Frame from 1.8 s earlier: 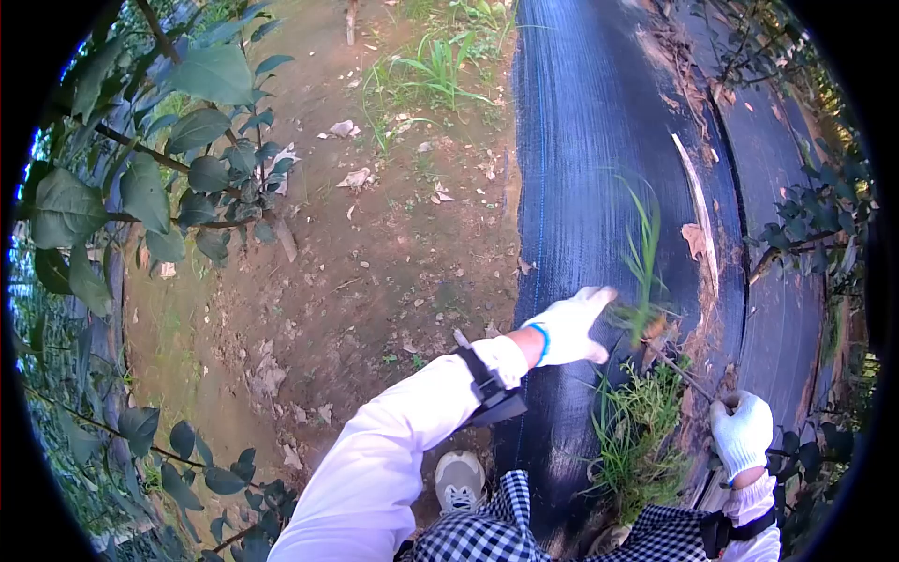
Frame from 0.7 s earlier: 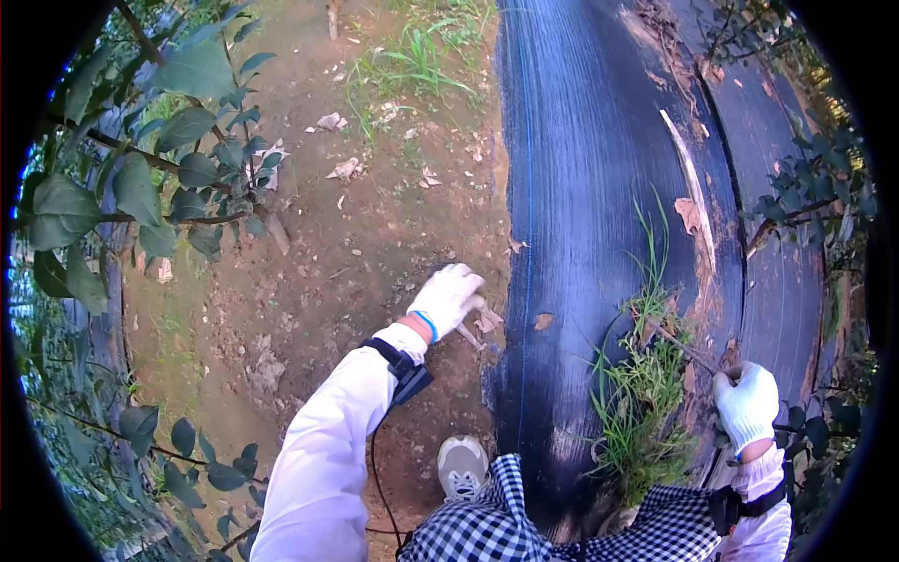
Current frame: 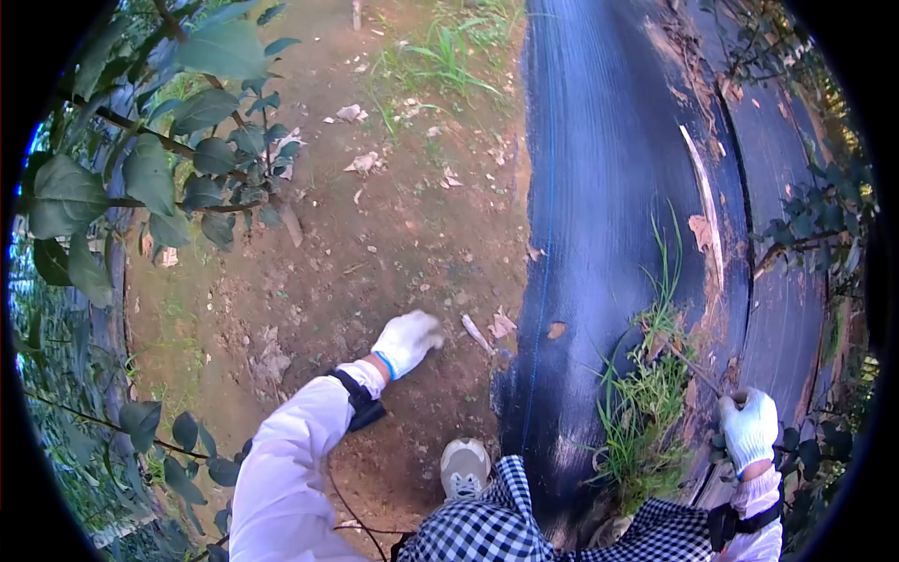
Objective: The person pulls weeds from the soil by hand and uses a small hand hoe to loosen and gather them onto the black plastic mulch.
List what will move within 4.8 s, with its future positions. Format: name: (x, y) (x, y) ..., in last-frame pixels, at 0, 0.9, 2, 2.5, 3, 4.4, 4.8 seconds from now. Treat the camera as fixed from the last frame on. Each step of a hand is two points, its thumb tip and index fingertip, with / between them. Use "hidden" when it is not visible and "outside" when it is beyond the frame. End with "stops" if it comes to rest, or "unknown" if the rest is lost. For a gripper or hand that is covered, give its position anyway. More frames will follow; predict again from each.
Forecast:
small hand hoe: (695, 368) (804, 285) (686, 213) (678, 170) (665, 127) (621, 65) (620, 63)
small yellow-green weed sprig: hidden hidden hidden hidden (353, 188) (353, 188) (329, 160)
small dark grass tuft: hidden hidden (744, 209) (709, 143) (658, 122) (604, 66) (602, 65)
left hand: (435, 342)/(434, 333) (372, 259)/(361, 243) (631, 108)/(626, 105) (640, 116)/(631, 107) (456, 138)/(447, 143) (341, 177)/(330, 164) (344, 156)/(328, 148)
right hand: (731, 401)/(733, 403) (841, 316)/(840, 357) (746, 217)/(740, 225) (713, 145)/(723, 151) (671, 132)/(667, 141) (604, 69)/(619, 85) (602, 70)/(616, 85)

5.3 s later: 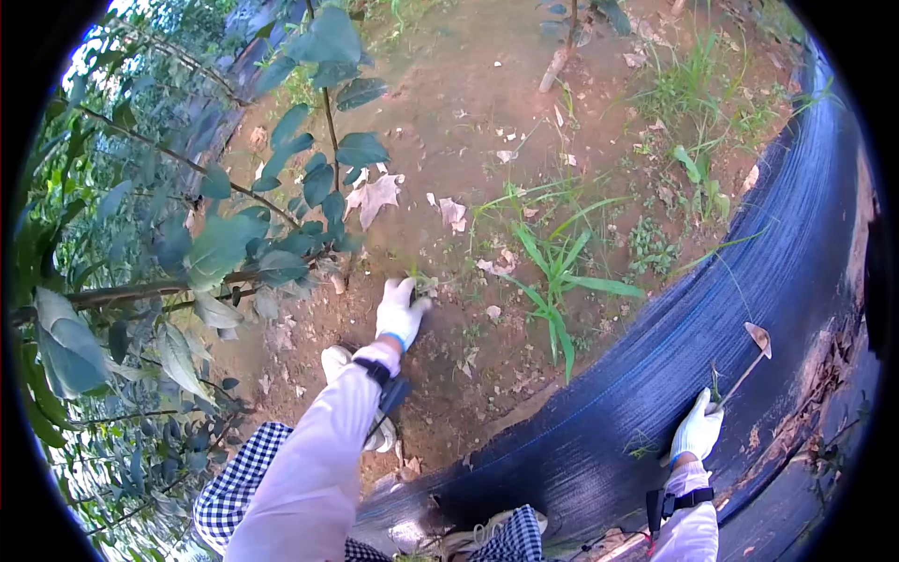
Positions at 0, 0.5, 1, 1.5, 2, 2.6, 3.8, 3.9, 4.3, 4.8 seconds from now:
small yellow-green weed sprig: (419, 281) (421, 276) (487, 321) (479, 335) (478, 307) (569, 412) hidden hidden hidden hidden
left hand: (422, 301)/(415, 283) (464, 308)/(461, 295) (475, 341)/(479, 322) (468, 362)/(469, 345) (467, 329)/(462, 314) (554, 457)/(568, 432) (530, 374)/(541, 349) (527, 370)/(535, 357) (487, 375)/(493, 355) (518, 387)/(530, 376)

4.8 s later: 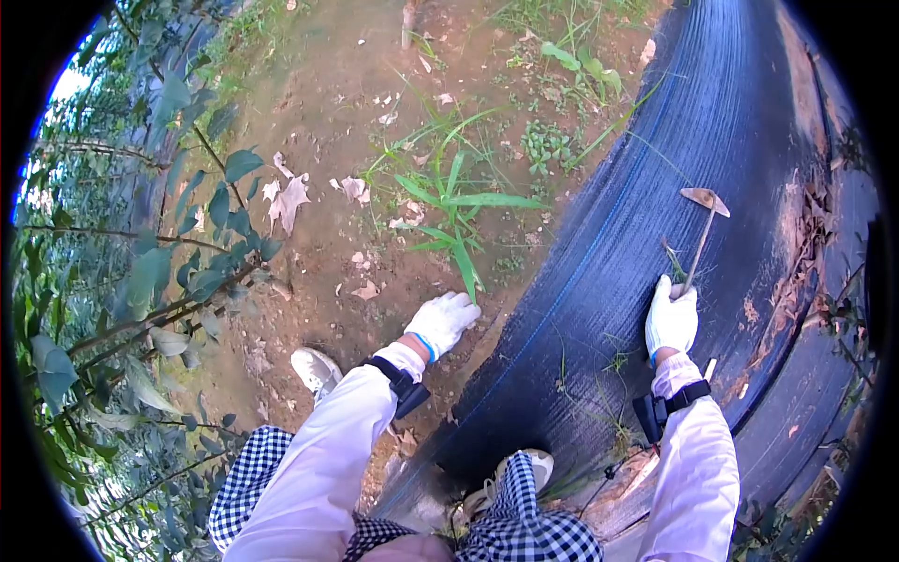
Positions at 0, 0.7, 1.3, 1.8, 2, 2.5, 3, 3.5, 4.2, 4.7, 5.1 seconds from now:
broad-bladed grass weed: (452, 211) (452, 211) (452, 211) (452, 211) (452, 211) (452, 211) (452, 211) (505, 227) (610, 388) stops
left hand: (467, 328)/(475, 313) (505, 269)/(499, 253) (509, 306)/(495, 272) (512, 271)/(509, 257) (500, 263)/(498, 254) (509, 242)/(503, 218) (535, 256)/(535, 252) (475, 231)/(473, 222) (462, 254)/(456, 244) (359, 220)/(354, 213) (369, 229)/(366, 221)

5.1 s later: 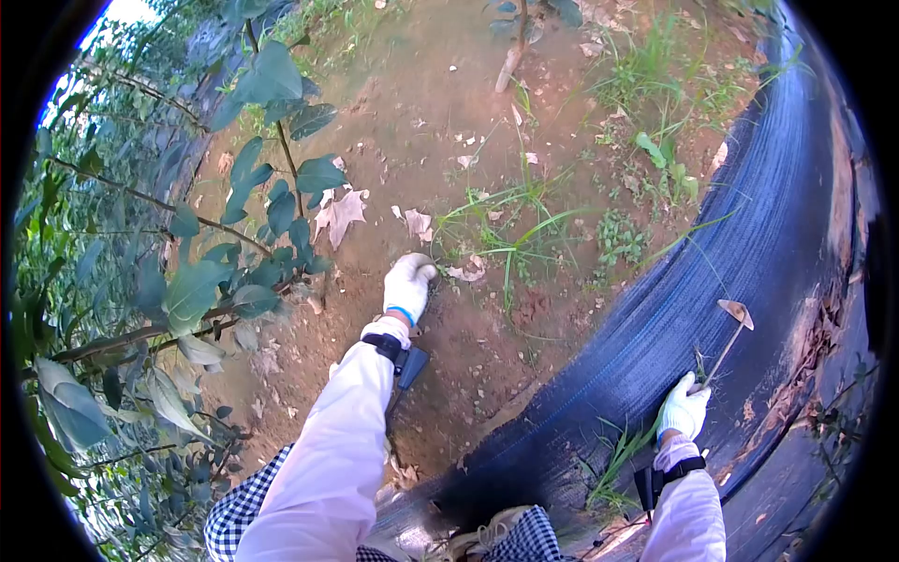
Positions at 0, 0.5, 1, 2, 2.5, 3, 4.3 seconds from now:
left hand: (427, 270)/(425, 261) (411, 278)/(405, 272) (438, 281)/(433, 270) (409, 210)/(404, 204) (460, 181)/(455, 166) (438, 138)/(432, 130) (456, 251)/(451, 227)

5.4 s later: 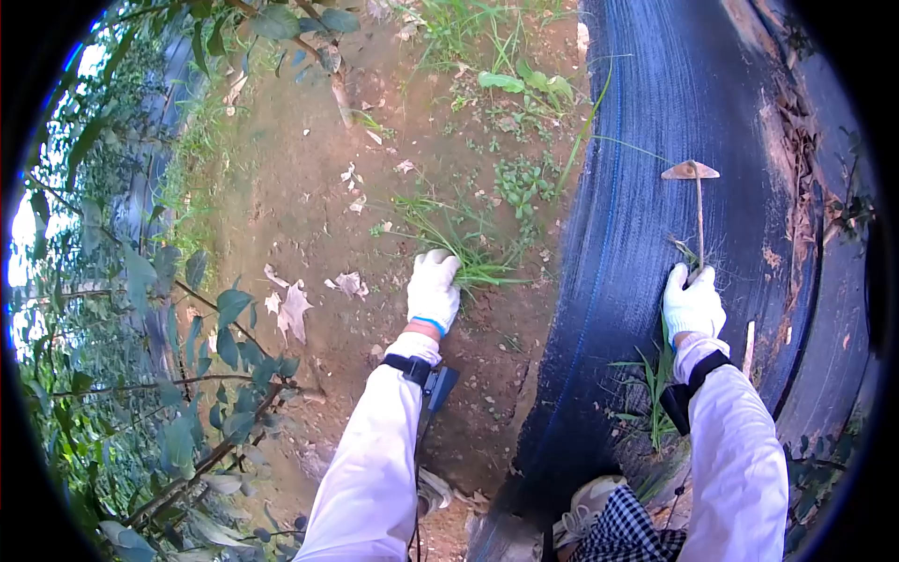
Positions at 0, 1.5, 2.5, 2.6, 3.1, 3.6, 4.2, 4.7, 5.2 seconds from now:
bunch of thin grass weeds: (461, 253) (390, 235) (439, 192) (443, 194) (435, 173) (414, 200) (467, 159) (434, 141) (394, 141)
left hand: (460, 279)/(456, 259) (414, 256)/(394, 248) (428, 210)/(418, 185) (426, 207)/(421, 189) (430, 194)/(421, 183) (437, 226)/(419, 205) (455, 180)/(443, 165) (428, 160)/(419, 152) (399, 168)/(388, 160)

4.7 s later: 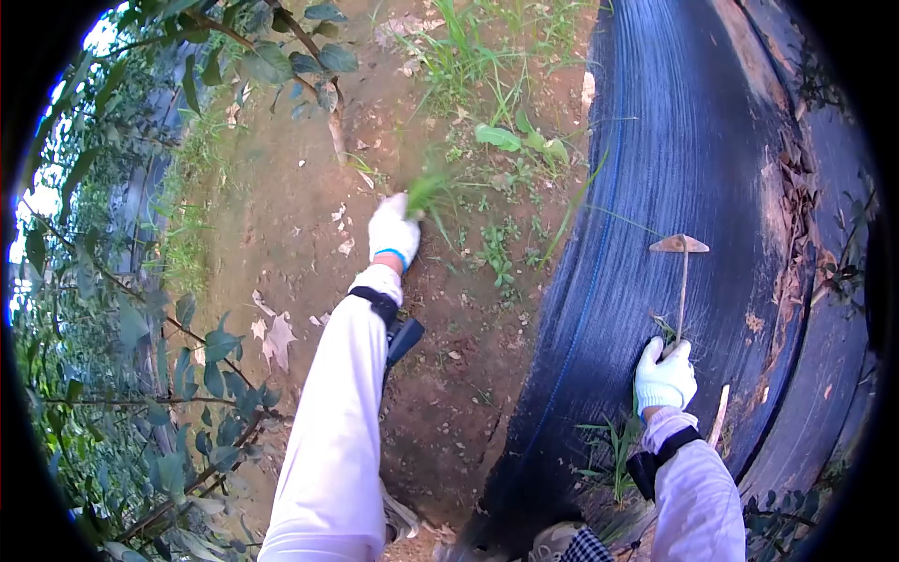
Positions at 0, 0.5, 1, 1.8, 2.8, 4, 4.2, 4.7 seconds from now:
small hand hoe: (683, 294) (683, 294) (683, 294) (681, 295) (673, 296) (679, 304) (687, 299) (763, 329)
bunch of thin grass weeds: (426, 192) (386, 187) (429, 195) (480, 211) (550, 232) (509, 202) (531, 219) (726, 407)
left hand: (418, 211)/(409, 202) (388, 215)/(379, 205) (446, 229)/(432, 213) (480, 240)/(474, 226) (510, 245)/(521, 228) (491, 223)/(489, 209) (531, 250)/(524, 242) (557, 375)/(551, 345)
right hand: (658, 342)/(670, 355) (658, 342)/(671, 354) (657, 342)/(670, 354) (658, 343)/(670, 356) (661, 347)/(669, 352) (667, 352)/(674, 359) (673, 352)/(679, 366) (739, 376)/(717, 388)

